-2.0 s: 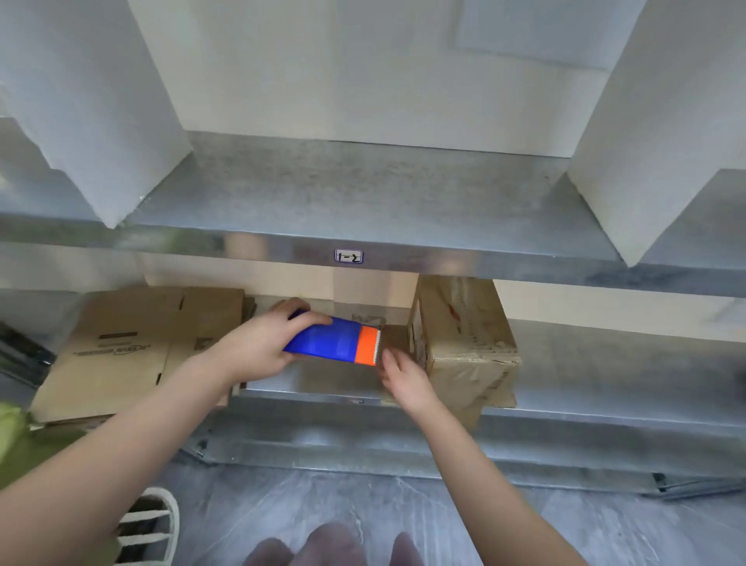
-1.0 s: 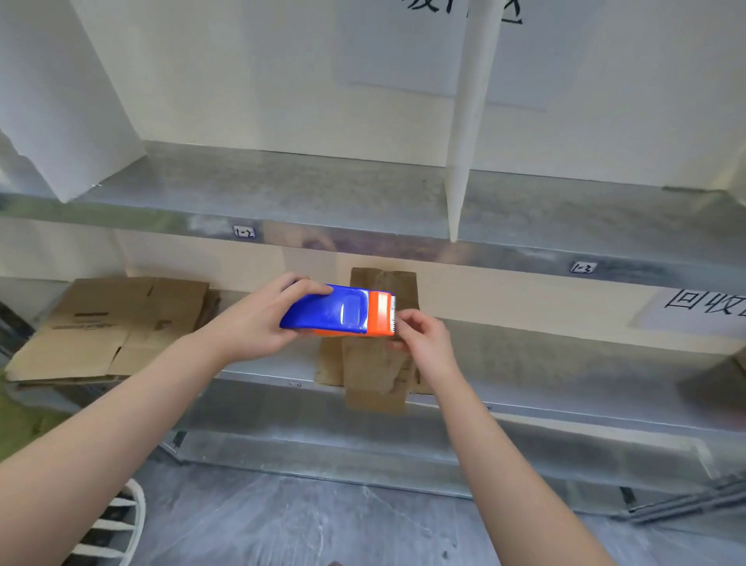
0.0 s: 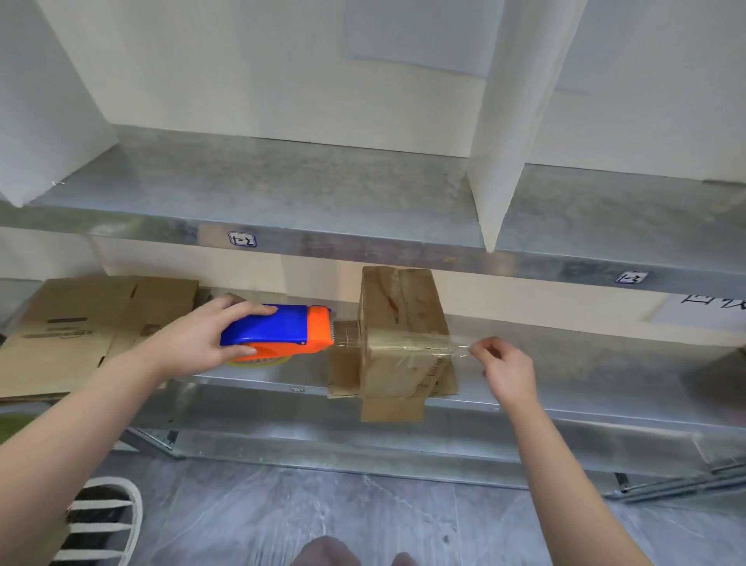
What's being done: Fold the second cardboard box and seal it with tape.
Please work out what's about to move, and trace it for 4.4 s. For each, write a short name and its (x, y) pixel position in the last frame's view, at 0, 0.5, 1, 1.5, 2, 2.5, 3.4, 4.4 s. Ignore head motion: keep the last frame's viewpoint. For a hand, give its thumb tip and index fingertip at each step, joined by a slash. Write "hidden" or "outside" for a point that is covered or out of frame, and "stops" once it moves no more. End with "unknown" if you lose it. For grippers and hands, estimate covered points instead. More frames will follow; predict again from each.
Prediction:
blue and orange tape dispenser: (275, 333) (295, 346) (291, 346) (269, 346) (299, 357) (259, 348) (256, 340) (256, 340)
small worn cardboard box with red marks: (400, 342) (400, 342) (400, 342) (400, 342) (400, 342) (400, 342) (382, 338) (383, 339)
left hand: (260, 348)/(273, 308) (281, 360)/(294, 321) (276, 359)/(290, 318) (247, 360)/(271, 323) (290, 365)/(307, 328) (240, 365)/(260, 329) (353, 362)/(346, 315) (338, 356)/(363, 317)
right hand: (471, 345)/(469, 351) (446, 345)/(446, 345) (408, 341)/(409, 314) (409, 346)/(410, 318) (408, 345)/(409, 317) (409, 344)/(410, 316) (400, 353)/(422, 320) (431, 359)/(420, 322)

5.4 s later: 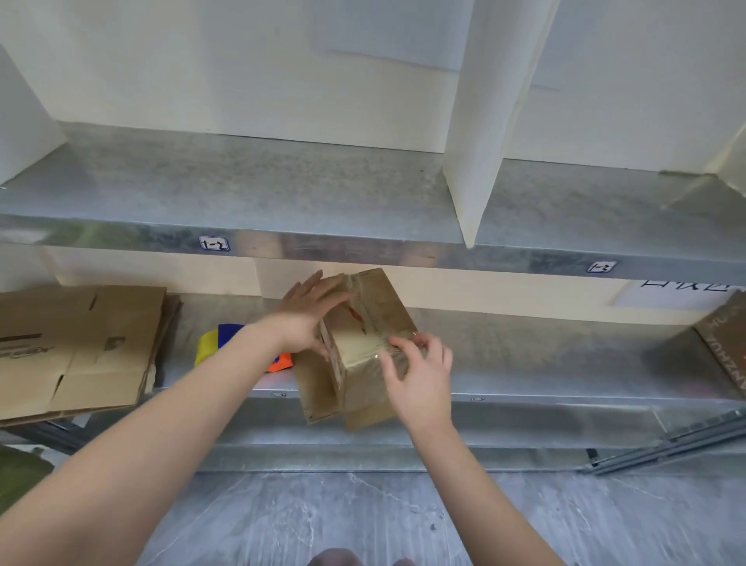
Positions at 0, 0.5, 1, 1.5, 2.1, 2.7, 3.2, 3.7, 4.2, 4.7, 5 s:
blue and orange tape dispenser: (228, 341) (228, 341) (228, 341) (228, 341) (228, 341) (228, 341) (228, 341) (227, 353) (241, 350) (228, 357) (222, 334)
small worn cardboard box with red marks: (361, 344) (361, 350) (384, 355) (381, 354) (367, 363) (382, 341) (374, 342) (378, 348) stops
left hand: (330, 354)/(351, 292) (330, 356)/(349, 305) (353, 355)/(362, 304) (351, 342)/(354, 328) (332, 394)/(328, 324) (361, 365)/(352, 329) (322, 374)/(322, 326) (225, 374)/(229, 324) (239, 364)/(256, 329) (221, 374)/(243, 335) (193, 349)/(222, 304)
right hand: (383, 352)/(392, 340) (373, 371)/(393, 337) (401, 382)/(424, 322) (425, 354)/(445, 335) (364, 410)/(404, 339) (399, 371)/(407, 331) (381, 372)/(382, 339) (257, 375)/(265, 341) (288, 375)/(307, 354) (291, 371)/(301, 357) (293, 350)/(302, 331)

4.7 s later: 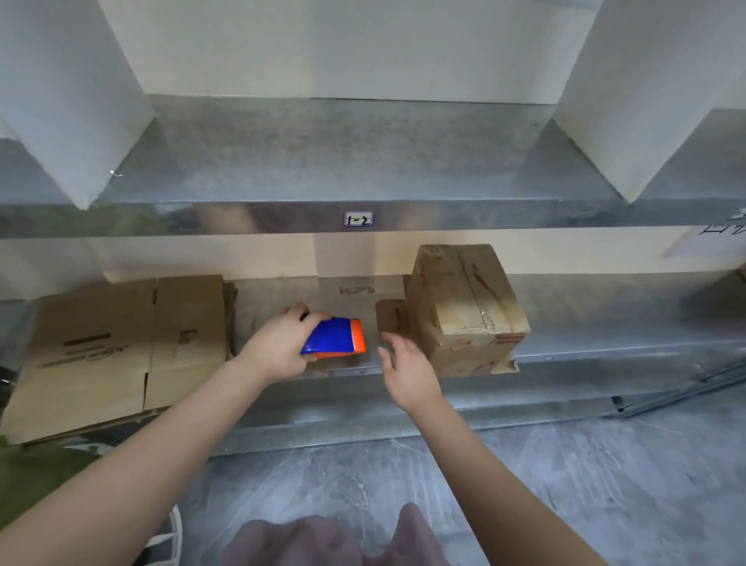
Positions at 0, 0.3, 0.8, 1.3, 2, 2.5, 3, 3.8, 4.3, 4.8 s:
blue and orange tape dispenser: (326, 338) (346, 316) (505, 335) (452, 311) (503, 301) (419, 314) (392, 328) (403, 331) (385, 349) (379, 333)
left hand: (315, 357)/(328, 315) (307, 333)/(334, 284) (445, 347)/(472, 291) (415, 336)/(431, 283) (461, 318)/(479, 270) (379, 341)/(403, 290) (361, 351)/(383, 306) (374, 352)/(398, 306) (354, 377)/(379, 323) (352, 348)/(374, 303)
right hand: (382, 347)/(384, 333) (401, 325)/(401, 305) (510, 317)/(488, 315) (566, 311)/(565, 317) (529, 288)/(505, 284) (553, 313)/(553, 324) (540, 326)/(539, 337) (485, 332)/(486, 294) stops

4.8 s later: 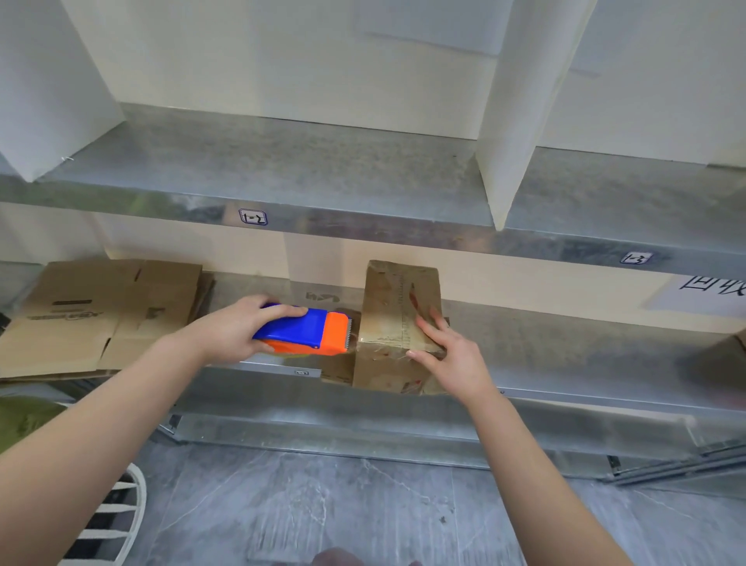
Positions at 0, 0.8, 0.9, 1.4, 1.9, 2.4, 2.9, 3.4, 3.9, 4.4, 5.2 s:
blue and orange tape dispenser: (300, 330) (298, 345) (311, 346) (281, 340) (294, 339) (268, 332) stops
left hand: (277, 342)/(304, 303) (279, 353)/(303, 312) (290, 353)/(314, 313) (254, 341)/(285, 313) (298, 345)/(302, 309) (375, 349)/(383, 317) (369, 354)/(379, 312) (373, 353)/(356, 301) (371, 354)/(378, 310) (367, 351)/(379, 327) (375, 349)/(383, 313)
right hand: (406, 350)/(415, 312) (405, 351)/(413, 317) (405, 351)/(413, 317) (406, 348)/(413, 314) (406, 348)/(412, 314) (414, 360)/(421, 321) (426, 364)/(419, 326) (426, 370)/(440, 319) (427, 364)/(445, 311) (432, 360)/(425, 320) (423, 357)/(424, 325)

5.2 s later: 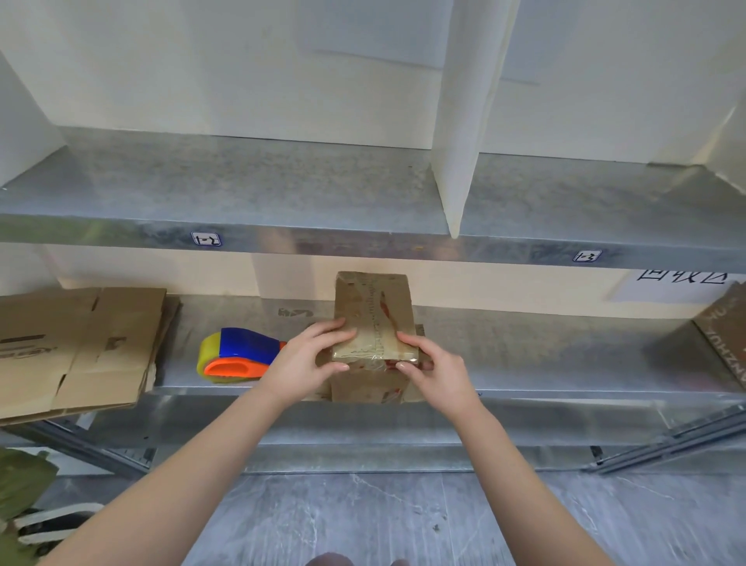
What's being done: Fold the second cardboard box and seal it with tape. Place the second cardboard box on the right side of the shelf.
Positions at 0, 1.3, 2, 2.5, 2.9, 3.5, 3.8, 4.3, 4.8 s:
small worn cardboard box with red marks: (373, 336) (378, 352) (395, 326) (388, 333) (453, 335) (674, 377) (712, 355) (684, 340) (681, 334)
left hand: (348, 363)/(354, 326) (358, 352)/(341, 304) (373, 374)/(347, 327) (355, 386)/(341, 350) (363, 373)/(372, 328) (644, 428)/(636, 378) outside/(718, 371) (745, 385)/(717, 347) (731, 397)/(712, 360)
right hand: (397, 367)/(396, 335) (407, 397)/(428, 337) (415, 388)/(438, 336) (380, 389)/(411, 357) (445, 388)/(477, 360) outside outside outside outside

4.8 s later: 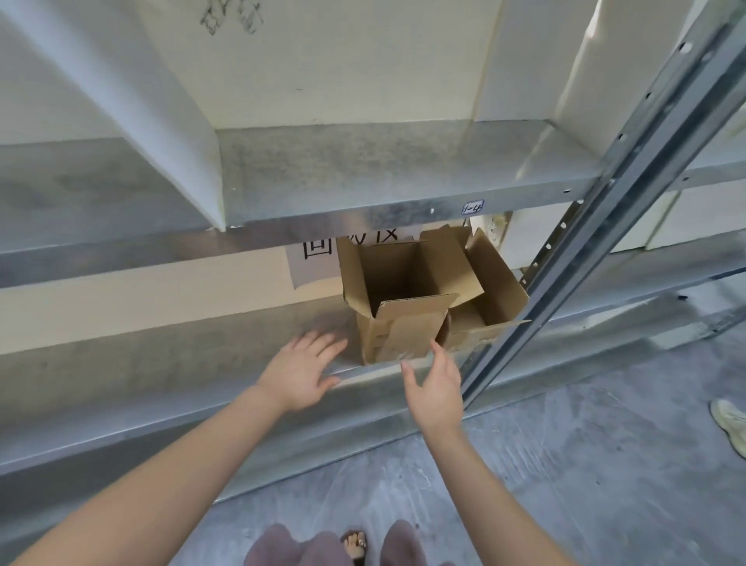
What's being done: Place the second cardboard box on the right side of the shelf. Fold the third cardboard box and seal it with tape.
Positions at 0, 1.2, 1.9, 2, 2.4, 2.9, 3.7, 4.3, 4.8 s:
left hand: (344, 372)/(346, 333) outside outside outside outside outside outside outside outside
right hand: (404, 359)/(433, 338) outside outside outside outside outside outside outside outside

